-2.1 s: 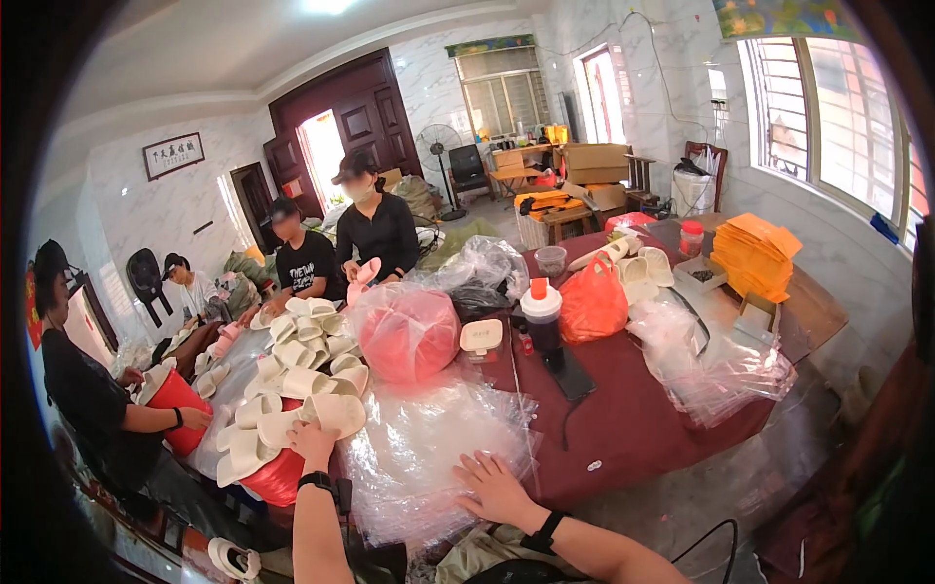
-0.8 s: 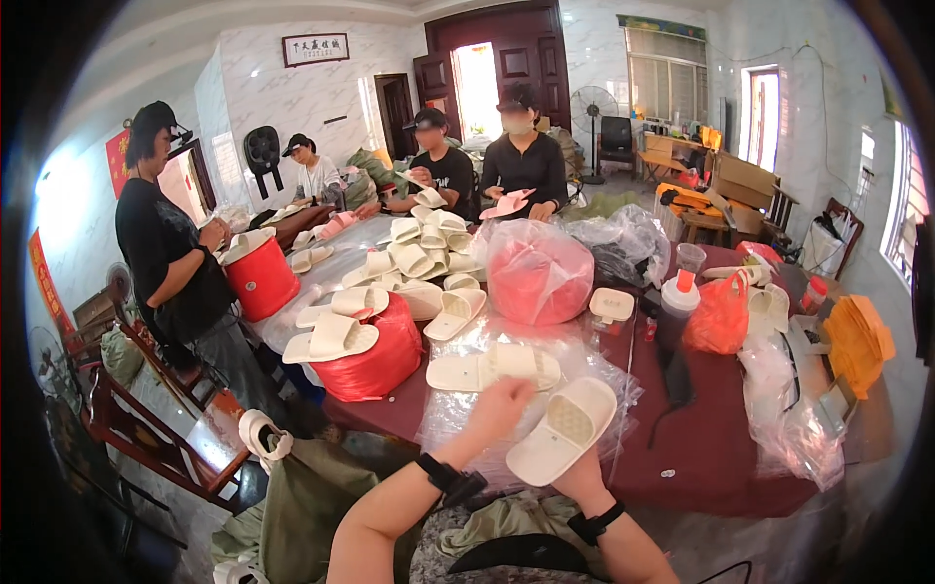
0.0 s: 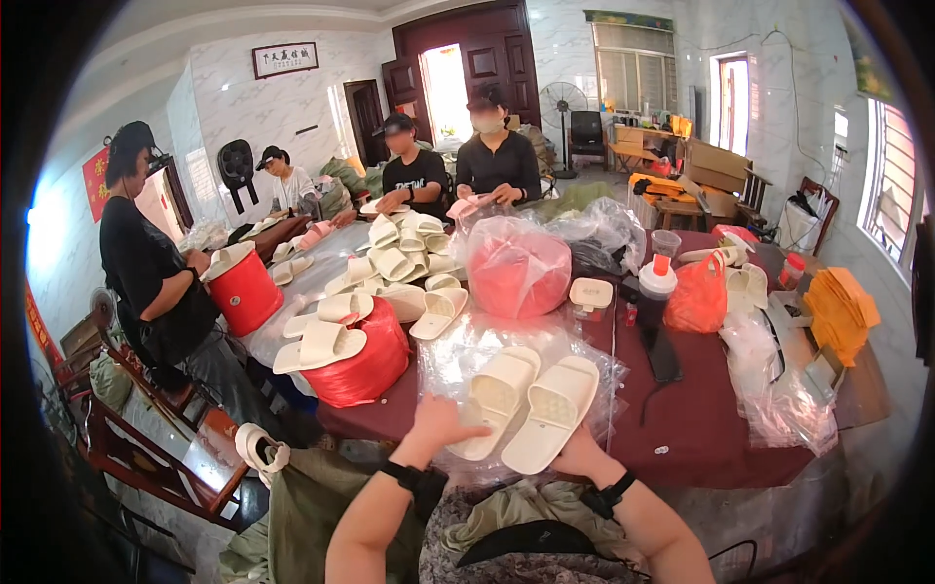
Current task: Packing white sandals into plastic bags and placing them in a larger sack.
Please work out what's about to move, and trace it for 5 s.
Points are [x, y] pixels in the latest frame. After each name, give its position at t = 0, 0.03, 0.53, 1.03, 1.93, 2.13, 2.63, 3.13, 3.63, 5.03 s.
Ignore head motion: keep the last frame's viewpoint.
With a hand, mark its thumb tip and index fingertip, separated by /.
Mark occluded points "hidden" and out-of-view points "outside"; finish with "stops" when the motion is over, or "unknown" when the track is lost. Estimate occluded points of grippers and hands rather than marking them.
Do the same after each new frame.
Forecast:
white slide sandal: [494, 401] [495, 402] [502, 404] [499, 393] [497, 390] [498, 389] [499, 390] [500, 389] [502, 391] [561, 404]
white slide sandal: [552, 413] [553, 412] [573, 396] [553, 373] [549, 375] [550, 373] [550, 373] [549, 371] [551, 371] [600, 376]
left hand: [485, 436]/[445, 411] [490, 441]/[451, 415] [490, 468]/[496, 412] [513, 455]/[493, 407] [518, 453]/[497, 408] stops
right hand: [536, 449]/[535, 418] [539, 450]/[536, 418] [581, 411]/[568, 412] [570, 389]/[561, 397] [515, 389]/[536, 385] [513, 383]/[535, 383] [518, 382]/[535, 384] [518, 382]/[535, 380] [521, 382]/[535, 380] [580, 394]/[594, 401]

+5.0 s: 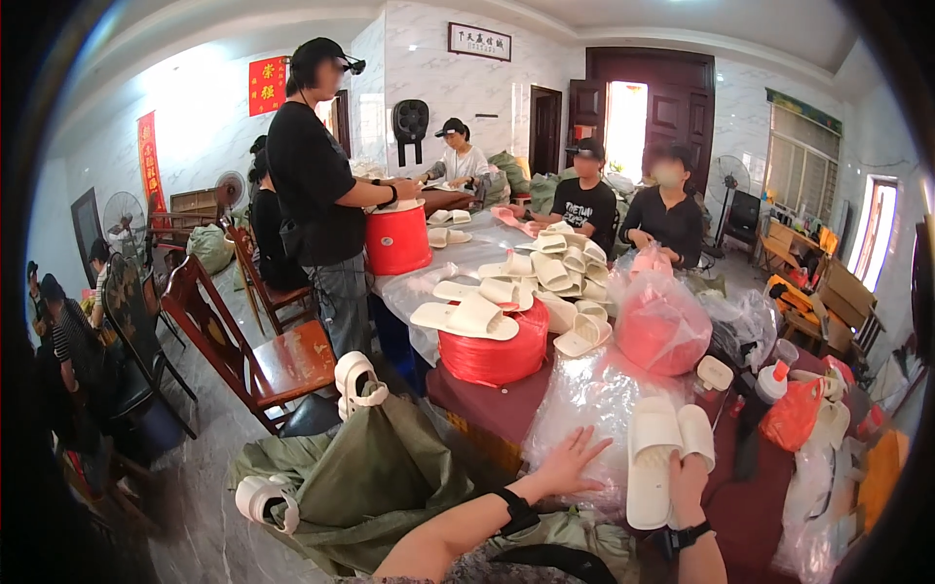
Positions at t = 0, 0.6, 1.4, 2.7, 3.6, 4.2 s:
white slide sandal: [653, 457] [728, 493] [678, 529] [671, 533] [667, 531] [659, 527]
white slide sandal: [695, 445] [749, 463] [691, 490] stops
clear plastic bag: [599, 426] [599, 426] [599, 426] [599, 426] [616, 428] [623, 425]
left hand: [601, 484]/[609, 439] [591, 478]/[604, 444] [619, 473]/[619, 468] [592, 478]/[617, 459] [599, 471]/[608, 463] [618, 450]/[618, 449]
right hand: [673, 454]/[680, 466] [729, 494]/[719, 498] [641, 543]/[641, 524] [635, 545]/[633, 530] [640, 542]/[640, 535] [636, 536]/[642, 539]

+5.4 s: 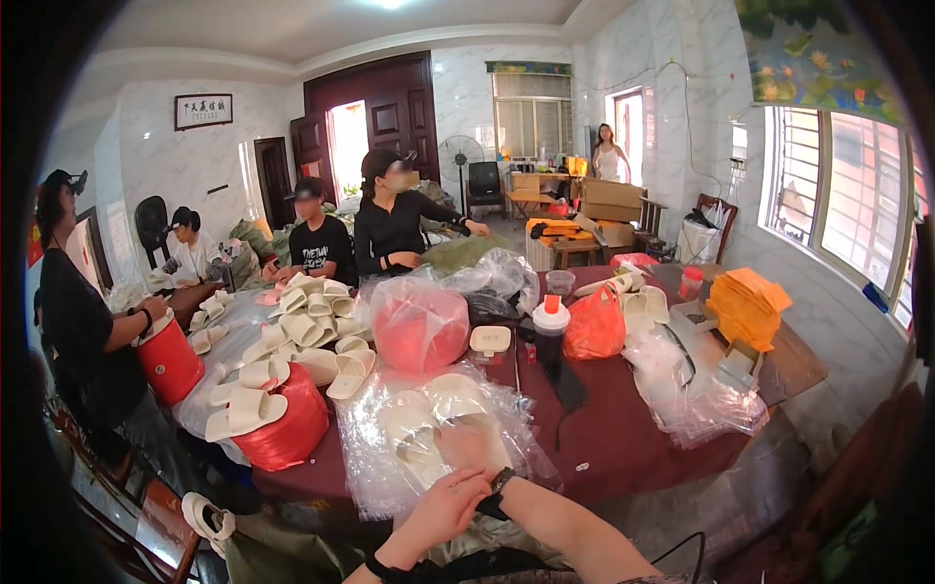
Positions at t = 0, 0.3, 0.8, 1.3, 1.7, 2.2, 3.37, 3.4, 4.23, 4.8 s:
white slide sandal: [416, 435] [428, 419] [396, 449] [396, 449] [396, 449] [396, 449] [411, 461] [411, 461] [399, 501] [393, 503]
white slide sandal: [463, 418] [476, 409] [448, 440] [448, 440] [448, 440] [448, 440] [462, 446] [464, 446] [458, 487] [449, 492]
clear plastic bag: [435, 435] [452, 425] [434, 439] [433, 446] [435, 449] [439, 452] [441, 446] [441, 446] [443, 482] [437, 489]
left hand: [482, 497]/[487, 490] [465, 497]/[454, 469] [398, 515]/[391, 495] [376, 524]/[369, 506] [375, 532]/[388, 501] [406, 528]/[406, 521] [420, 505]/[404, 496] [421, 507]/[405, 499] [428, 523]/[433, 517] [423, 525]/[437, 515]
right hand: [437, 445]/[449, 439] [438, 426]/[447, 417] [467, 513]/[456, 484] [533, 468]/[517, 445] [515, 500]/[506, 491] [535, 465]/[530, 468] [479, 496]/[476, 479] [479, 496]/[477, 480] [501, 501]/[516, 482] [482, 524]/[485, 529]

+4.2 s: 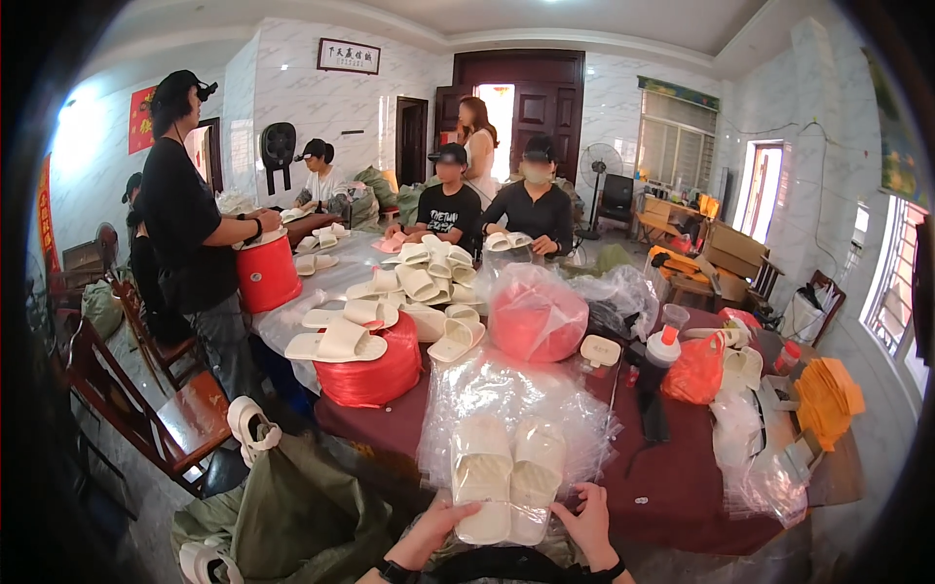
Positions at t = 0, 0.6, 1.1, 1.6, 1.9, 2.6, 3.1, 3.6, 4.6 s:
white slide sandal: [481, 477] [475, 478] [470, 482] [355, 469] [289, 465] hidden hidden hidden hidden
white slide sandal: [536, 480] [527, 482] [525, 490] [411, 478] hidden hidden hidden hidden hidden
clear plastic bag: [508, 472] [500, 476] [496, 482] [378, 472] [287, 465] hidden hidden hidden hidden
left hand: [478, 505]/[483, 501] [473, 506]/[488, 500] [464, 510]/[479, 506] [351, 521]/[356, 497] [284, 507]/[278, 492] outside [376, 570]/[368, 575] [428, 458]/[430, 457] [480, 485]/[491, 487]
right hand: [553, 508]/[574, 494] [526, 523]/[526, 529] [552, 436]/[558, 419] [526, 480]/[541, 448] [531, 476]/[546, 445] [529, 477]/[542, 446] [539, 478]/[553, 448] [524, 481]/[540, 452] [528, 487]/[541, 454]

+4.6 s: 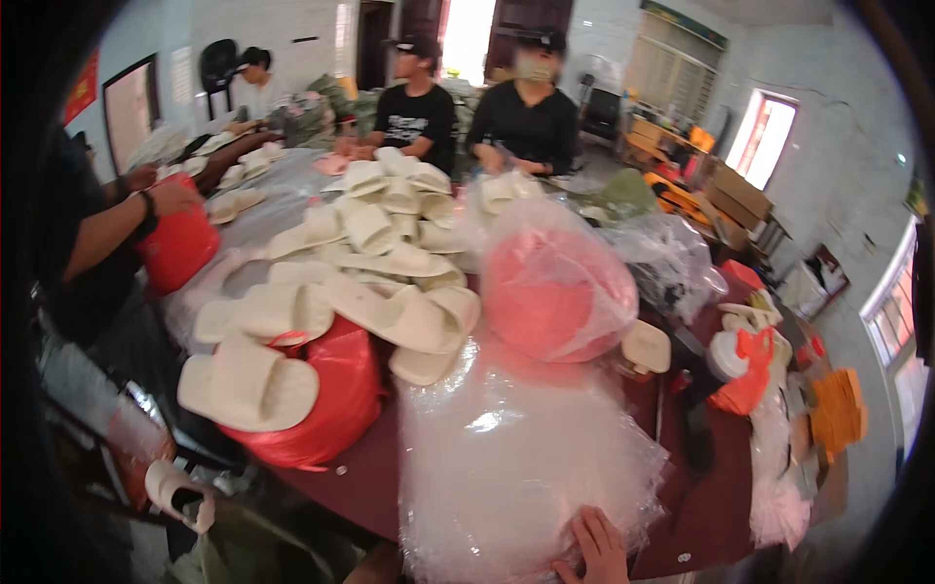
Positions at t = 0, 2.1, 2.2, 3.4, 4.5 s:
white slide sandal: [248, 387] [296, 424] [305, 436] [582, 465] [578, 448]
white slide sandal: [266, 314] [212, 357] [217, 366] [504, 480] [515, 482]
left hand: [476, 511]/[488, 508] [255, 374]/[258, 358] [271, 392]/[276, 375] [533, 523]/[521, 490] [509, 535]/[502, 514]
right hand: [557, 565]/[576, 523] [560, 548]/[580, 510] [560, 547]/[581, 510] [567, 543]/[582, 500] [541, 459]/[556, 456]

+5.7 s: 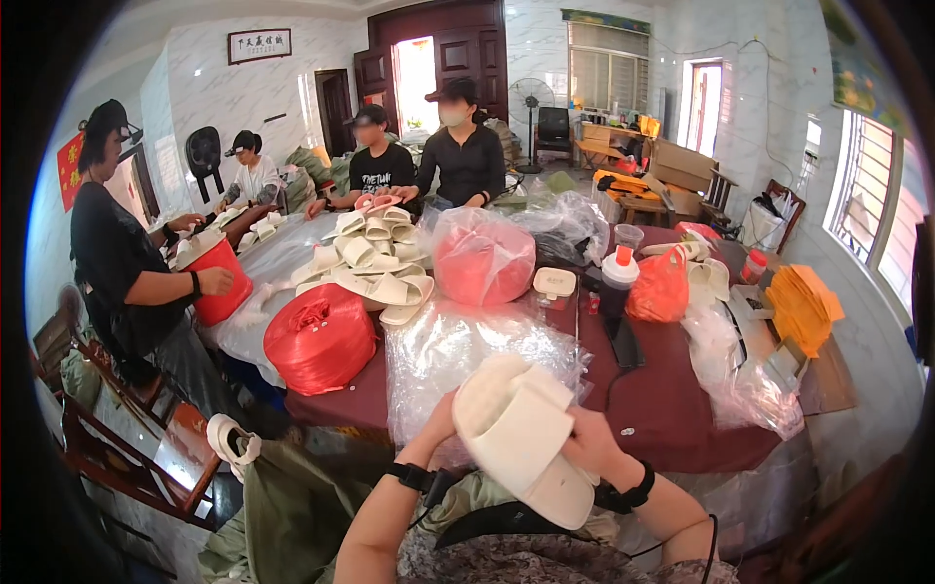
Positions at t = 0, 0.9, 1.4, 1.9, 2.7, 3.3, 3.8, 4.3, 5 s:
white slide sandal: [544, 409] [535, 398] [513, 377] [515, 380] [514, 391] stops
white slide sandal: [523, 445] [485, 402] [463, 382] [460, 377] [460, 396] stops
clear plastic bag: [479, 372] [483, 377] [478, 382] [485, 377] [486, 389] stops
left hand: [477, 400]/[484, 390] [508, 418]/[521, 392] [506, 433]/[524, 406] [455, 454]/[447, 412] [423, 474]/[428, 451] [429, 435]/[429, 446] [433, 435]/[431, 446] [449, 448]/[424, 439] [473, 441]/[467, 432]
right hand: [558, 427]/[555, 412] [506, 403]/[511, 394] [491, 380]/[499, 376] [482, 443]/[481, 404] [557, 451]/[543, 439] [565, 421]/[575, 426] [533, 432]/[537, 414] [523, 435]/[532, 412] [522, 443]/[531, 420]

